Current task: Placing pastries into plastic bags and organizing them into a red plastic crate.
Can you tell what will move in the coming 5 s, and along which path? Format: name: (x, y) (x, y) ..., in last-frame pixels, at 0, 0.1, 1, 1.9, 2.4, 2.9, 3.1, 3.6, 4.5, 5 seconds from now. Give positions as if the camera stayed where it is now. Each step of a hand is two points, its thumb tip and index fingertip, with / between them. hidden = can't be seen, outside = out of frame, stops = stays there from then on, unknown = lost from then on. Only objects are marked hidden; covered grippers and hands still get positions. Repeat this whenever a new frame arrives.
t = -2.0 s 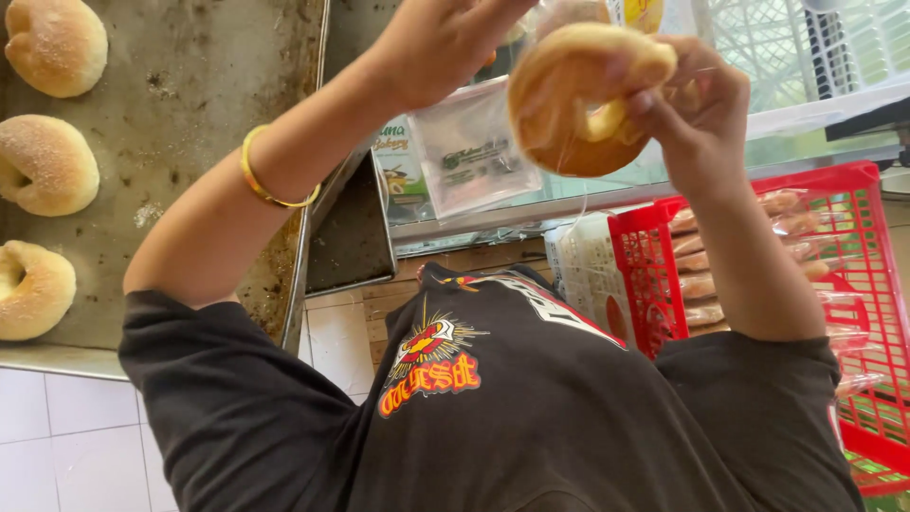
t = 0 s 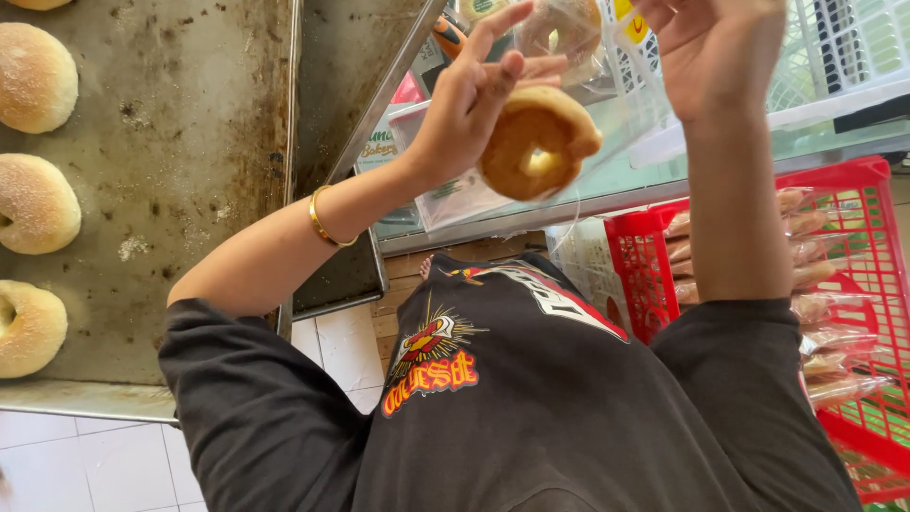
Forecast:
ring-shaped pastry in clear bag: (536, 144) (535, 136) (550, 134) (592, 178) (603, 197) (607, 194) (606, 190) (594, 220) outside outside
left hand: (511, 68)/(525, 11) (511, 57)/(545, 45) (526, 72)/(563, 44) (520, 92)/(565, 68) (500, 124)/(513, 150) (531, 139)/(501, 128) (533, 138)/(499, 120) (535, 175)/(517, 157) (883, 308)/outside (732, 355)/(777, 355)

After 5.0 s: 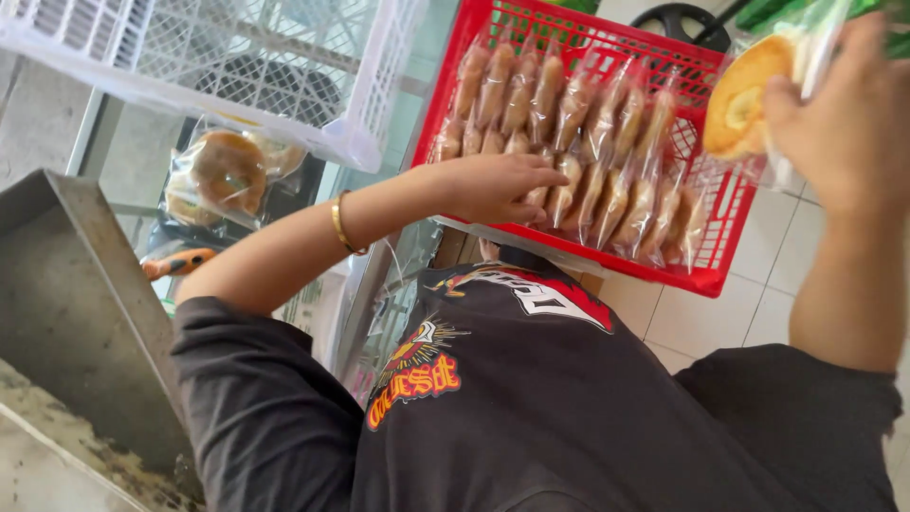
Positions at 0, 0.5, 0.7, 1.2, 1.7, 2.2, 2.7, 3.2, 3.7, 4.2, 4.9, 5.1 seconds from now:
ring-shaped pastry in clear bag: (751, 97) (700, 126) (692, 129) (680, 144) (675, 140) (634, 104) hidden hidden hidden hidden hidden hidden
clear plastic bag: hidden hidden hidden hidden hidden hidden (265, 311) (265, 311) (265, 311) (260, 307) (257, 296) (253, 284)
left hand: (542, 218)/(569, 177) (542, 237)/(556, 191) (544, 237)/(555, 194) (544, 235)/(556, 196) (543, 235)/(552, 201) (533, 231)/(542, 188) (415, 283)/(399, 284) (320, 320)/(291, 310) (322, 317)/(295, 306) (316, 314)/(289, 305) stops
right hand: (773, 83)/(824, 43) (718, 115)/(761, 96) (701, 113)/(751, 85) (675, 110)/(713, 98) (666, 107)/(690, 99) (457, 158)/(482, 150) (317, 267)/(313, 251) (291, 259)/(307, 244) (293, 247)/(307, 239) (285, 257)/(291, 243) (275, 229)/(277, 222) (266, 207)/(267, 206)

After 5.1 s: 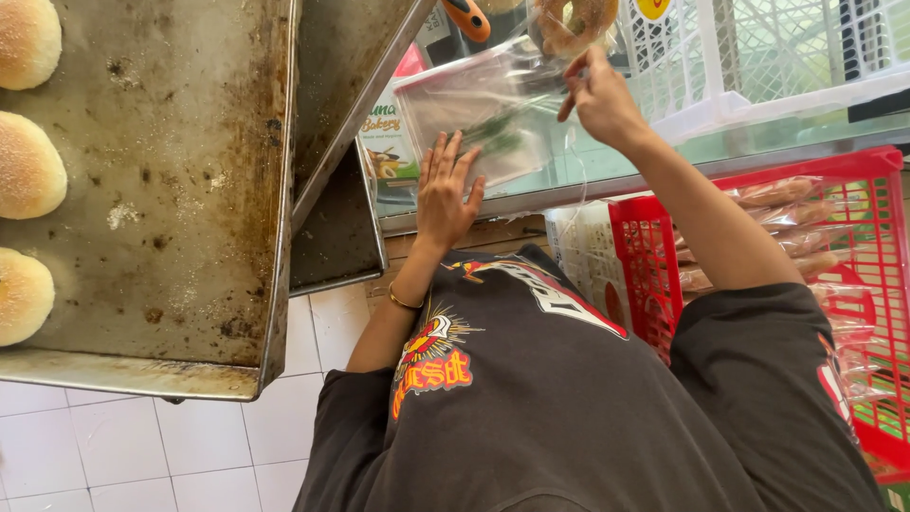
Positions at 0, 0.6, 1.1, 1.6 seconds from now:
clear plastic bag: (500, 108) (555, 85) (507, 158) (487, 253)
left hand: (481, 178)/(477, 148) (480, 176)/(482, 137) (457, 155)/(466, 146) (506, 252)/(497, 223)
right hand: (571, 77)/(568, 77) (647, 40)/(649, 42) (561, 180)/(563, 140) (534, 225)/(522, 214)

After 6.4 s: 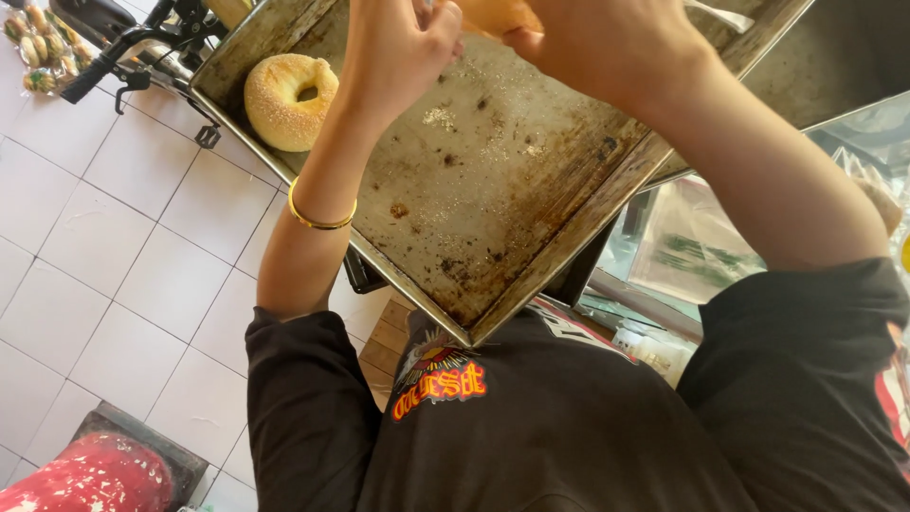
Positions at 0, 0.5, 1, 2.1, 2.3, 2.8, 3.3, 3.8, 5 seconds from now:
sugared ring-shaped pastry: (492, 11) (485, 22) (595, 79) (858, 307) (759, 283) (777, 229) (727, 243) (716, 283) (706, 268)
clear plastic bag: (486, 20) (484, 30) (599, 103) (841, 310) (762, 284) (798, 222) (761, 221) (735, 258) (723, 248)
left hand: (452, 4)/(445, 31) outside/(458, 0) (556, 18)/(519, 68) outside (839, 265)/(857, 298) (812, 196)/(815, 93) (744, 151)/(773, 128) (752, 218)/(776, 170) (740, 215)/(756, 174)

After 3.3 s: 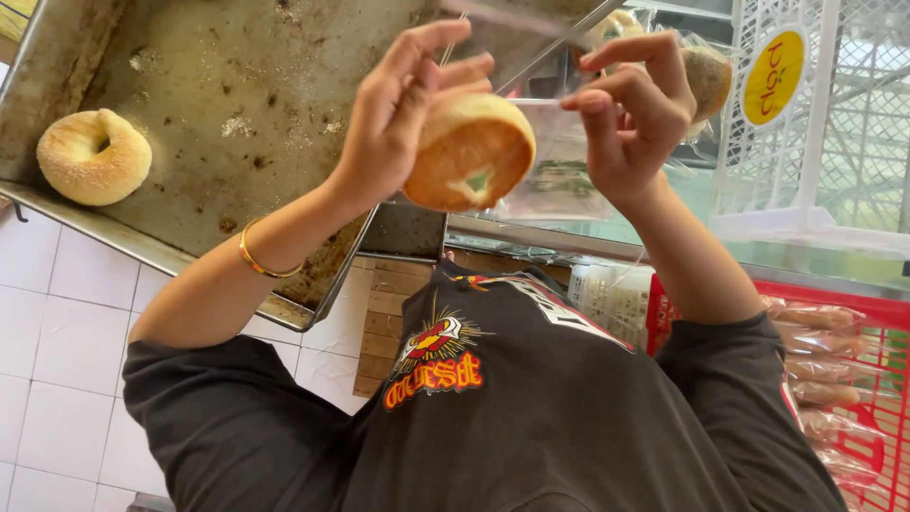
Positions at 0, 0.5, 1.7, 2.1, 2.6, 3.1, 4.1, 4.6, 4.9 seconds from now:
sugared ring-shaped pastry: (468, 152) (475, 193) (469, 183) (470, 183) (470, 157) (467, 140) (529, 174) (544, 194) (527, 183)
clear plastic bag: (486, 121) (482, 164) (475, 159) (476, 155) (482, 134) (478, 123) (532, 165) (546, 189) (531, 176)
left hand: (420, 60)/(459, 29) (469, 121)/(480, 69) (468, 122)/(474, 78) (470, 119)/(481, 76) (440, 92)/(451, 62) (407, 67)/(425, 71) (447, 112)/(484, 84) (431, 161)/(430, 181) (462, 150)/(420, 139)
right hand: (590, 93)/(582, 89) (497, 78)/(502, 38) (494, 85)/(499, 57) (515, 64)/(512, 56) outside (722, 37)/outside (647, 107)/(637, 100) (672, 133)/(702, 171) (657, 110)/(675, 165)

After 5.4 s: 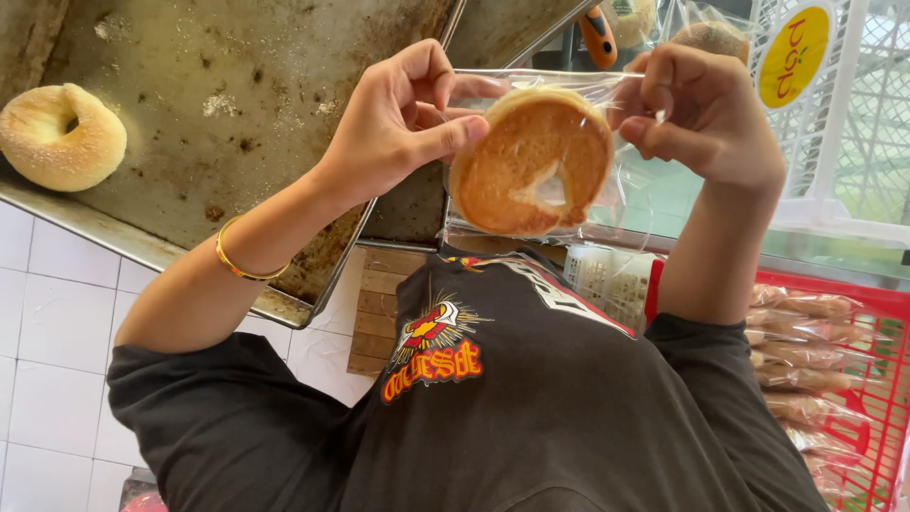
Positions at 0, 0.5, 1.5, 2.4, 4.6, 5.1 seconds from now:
sugared ring-shaped pastry: (530, 162) (544, 203) outside outside outside outside
clear plastic bag: (535, 156) (548, 195) outside outside outside outside
left hand: (480, 120)/(433, 103) (503, 162)/(467, 141) (895, 360)/outside (854, 385)/outside unknown
right hand: (630, 122)/(646, 101) (588, 184)/(580, 121) outside outside (762, 479)/(782, 447) (781, 430)/(797, 396)

